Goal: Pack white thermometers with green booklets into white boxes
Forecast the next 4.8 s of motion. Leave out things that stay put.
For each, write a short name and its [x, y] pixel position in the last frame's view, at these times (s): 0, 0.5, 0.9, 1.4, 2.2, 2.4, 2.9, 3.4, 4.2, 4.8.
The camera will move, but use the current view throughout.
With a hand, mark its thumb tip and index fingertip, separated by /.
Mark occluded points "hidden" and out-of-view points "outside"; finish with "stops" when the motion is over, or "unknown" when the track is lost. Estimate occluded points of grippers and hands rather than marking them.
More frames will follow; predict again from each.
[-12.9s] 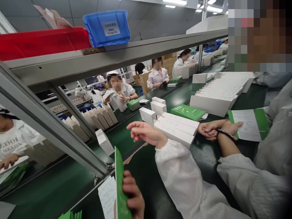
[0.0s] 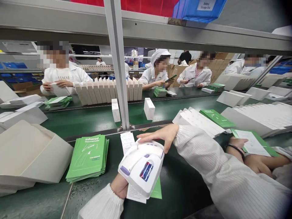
white thermometer in plastic tray with batteries: [142, 166] [145, 167] [146, 165] [146, 165] [145, 167] [144, 168] [146, 155] [149, 150] [150, 143] hidden
green booklet with white leaflet: [145, 192] [143, 193] [143, 190] [143, 190] [139, 195] [136, 191] [135, 173] [137, 166] [139, 160] hidden
left hand: [141, 162]/[147, 156] [139, 162]/[148, 156] [140, 158]/[146, 152] [134, 157]/[145, 155] [132, 158]/[143, 157] [125, 163]/[138, 161] [30, 169]/[17, 172] unknown
right hand: [169, 156]/[139, 143] [159, 145]/[146, 132] [151, 142]/[148, 145] [151, 142]/[149, 146] [148, 143]/[140, 147] [146, 145]/[139, 147] [150, 138]/[144, 139] [157, 134]/[150, 134] [161, 125]/[155, 126] unknown

